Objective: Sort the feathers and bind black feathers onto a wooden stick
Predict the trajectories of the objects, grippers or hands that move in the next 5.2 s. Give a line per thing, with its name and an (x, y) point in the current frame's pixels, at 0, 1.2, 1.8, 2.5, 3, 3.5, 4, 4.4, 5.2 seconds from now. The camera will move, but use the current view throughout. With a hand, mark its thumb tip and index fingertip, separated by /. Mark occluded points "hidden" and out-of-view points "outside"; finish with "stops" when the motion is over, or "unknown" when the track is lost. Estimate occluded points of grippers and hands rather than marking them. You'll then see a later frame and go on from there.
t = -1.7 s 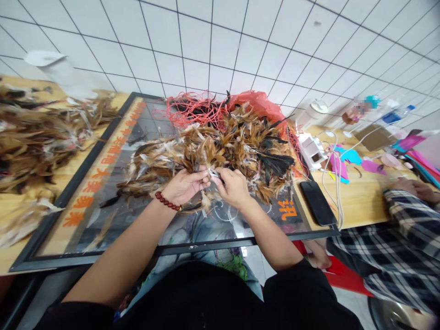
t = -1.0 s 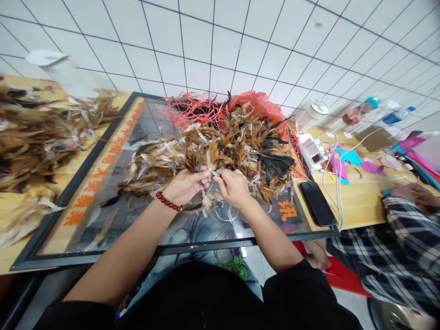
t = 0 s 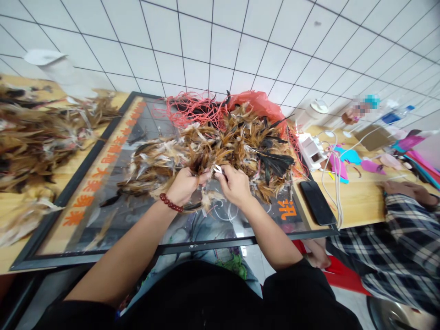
blue thread snips: (219, 171) (215, 173) (221, 170) (225, 179) (223, 177) (217, 182) (241, 164) (266, 139) (214, 166)
brown feather bundle: (202, 161) (201, 162) (201, 157) (209, 165) (200, 155) (206, 165) (232, 142) (249, 130) hidden
left hand: (216, 178)/(209, 174) (215, 179)/(208, 177) (210, 171)/(211, 169) (221, 183)/(217, 176) (208, 167)/(209, 164) (216, 172)/(221, 173) (207, 165)/(212, 163) (195, 158)/(193, 156) (185, 157)/(183, 155)
right hand: (216, 174)/(217, 172) (213, 177)/(218, 178) (218, 173)/(219, 169) (215, 177)/(218, 176) (217, 177)/(214, 169) (208, 184)/(211, 180) (234, 161)/(235, 162) (255, 138)/(259, 132) (212, 169)/(210, 163)

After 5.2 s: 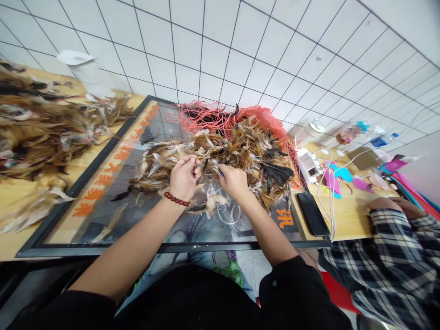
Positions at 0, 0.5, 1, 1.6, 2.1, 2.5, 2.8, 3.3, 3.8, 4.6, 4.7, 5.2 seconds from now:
blue thread snips: (220, 171) (227, 174) (226, 175) (229, 175) (235, 172) (224, 183) (229, 174) (225, 173) (220, 172) (226, 171) (227, 171) (231, 171)
brown feather bundle: hidden hidden hidden hidden (211, 173) (206, 181) (205, 182) (210, 175) (211, 175) (209, 166) (210, 167) (207, 158)
left hand: (198, 160)/(195, 158) (202, 161)/(199, 160) (206, 164)/(206, 163) (200, 161)/(201, 159) (209, 163)/(209, 167) (212, 165)/(212, 169) (215, 170)/(215, 173) (216, 170)/(215, 171) (215, 169)/(214, 168) (211, 165)/(207, 168) (211, 165)/(206, 168) (208, 164)/(205, 159)
right hand: (218, 174)/(216, 168) (219, 171)/(217, 174) (217, 174)/(216, 177) (223, 175)/(219, 169) (227, 167)/(223, 169) (217, 183)/(211, 178) (221, 172)/(220, 165) (220, 171)/(218, 167) (218, 173)/(214, 169) (227, 168)/(221, 167) stops

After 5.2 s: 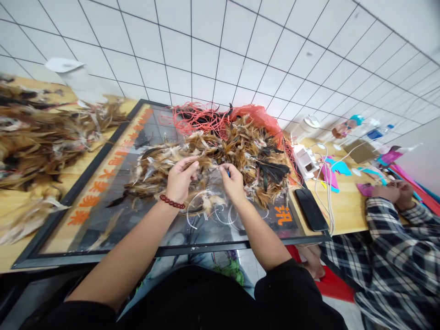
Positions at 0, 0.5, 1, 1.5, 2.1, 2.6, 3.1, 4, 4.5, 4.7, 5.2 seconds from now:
blue thread snips: (228, 171) (218, 178) (217, 176) (217, 174) (224, 173) (214, 177) (224, 171) (213, 174) (213, 174) (212, 176) (221, 175)
brown feather bundle: (202, 159) (199, 155) (204, 155) (208, 158) (209, 158) (199, 154) (216, 162) (210, 159) (209, 160) (210, 160) (218, 160)
left hand: (203, 165)/(200, 160) (209, 170)/(204, 172) (211, 172)/(207, 173) (213, 172)/(209, 171) (213, 174)/(206, 171) (209, 170)/(206, 176) (214, 176)/(212, 180) (209, 172)/(207, 177) unknown
right hand: (221, 167)/(218, 169) (209, 176)/(207, 172) (211, 175)/(209, 169) (211, 175)/(210, 167) (217, 172)/(217, 165) (209, 177)/(207, 170) (220, 169)/(220, 165) (211, 177)/(210, 170) (209, 176)/(210, 171) (209, 175)/(209, 170) (212, 173)/(214, 168)

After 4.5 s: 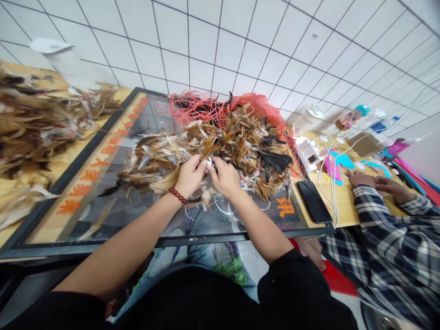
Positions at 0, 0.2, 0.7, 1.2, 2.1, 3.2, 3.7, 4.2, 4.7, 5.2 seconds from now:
blue thread snips: (211, 164) (211, 166) (220, 165) (230, 159) (225, 183) (251, 158) (248, 159) (221, 178) (207, 202) (208, 208)
brown feather bundle: (208, 149) (208, 149) (217, 149) (225, 143) hidden hidden hidden hidden hidden hidden
bunch of translucent white strips: hidden hidden hidden hidden (217, 182) (217, 182) (220, 179) (211, 170) (210, 172) (211, 167)
right hand: (208, 166)/(208, 161) (207, 165)/(208, 160) (211, 163)/(212, 158) (224, 156)/(223, 155) (218, 190)/(217, 188) (244, 153)/(240, 154) (240, 155)/(238, 156) (213, 185)/(212, 178) (201, 214)/(200, 210) (205, 183)/(205, 183)

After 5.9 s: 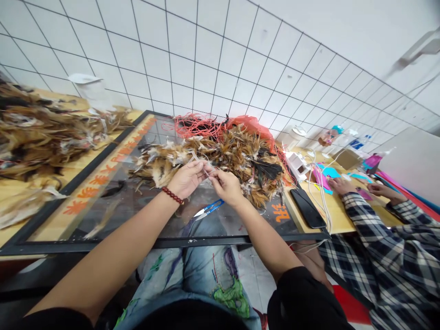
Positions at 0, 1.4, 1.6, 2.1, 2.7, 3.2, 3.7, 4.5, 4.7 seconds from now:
left hand: (205, 163)/(204, 162) (205, 164)/(205, 165) (210, 167)/(210, 169) (210, 167)/(213, 169) (215, 170)/(215, 173) (217, 173)/(213, 181) (218, 174)/(216, 182) (221, 183)/(220, 188) (218, 177)/(217, 180)
right hand: (209, 180)/(208, 181) (220, 165)/(226, 157) (225, 163)/(223, 160) (210, 178)/(201, 180) (215, 168)/(210, 166) (213, 171)/(207, 173) (215, 168)/(210, 170) (213, 170)/(208, 173) (215, 167)/(212, 172)

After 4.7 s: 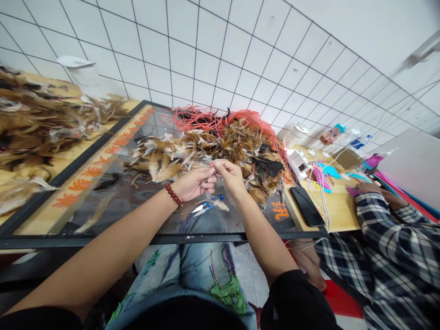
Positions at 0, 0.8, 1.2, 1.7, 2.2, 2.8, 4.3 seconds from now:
bunch of translucent white strips: (209, 169) (193, 158) (200, 162) (196, 155) (185, 150) (190, 152) (207, 163)
left hand: (218, 172)/(216, 176) (195, 156)/(197, 158) (202, 156)/(202, 159) (202, 154)/(201, 156) (192, 147)/(193, 151) (195, 150)/(196, 154) (213, 164)/(213, 165)
right hand: (216, 162)/(212, 167) (221, 166)/(220, 168) (214, 163)/(217, 168) (217, 164)/(218, 158) (203, 182)/(204, 183) (198, 187)/(199, 185) (208, 163)/(209, 174)

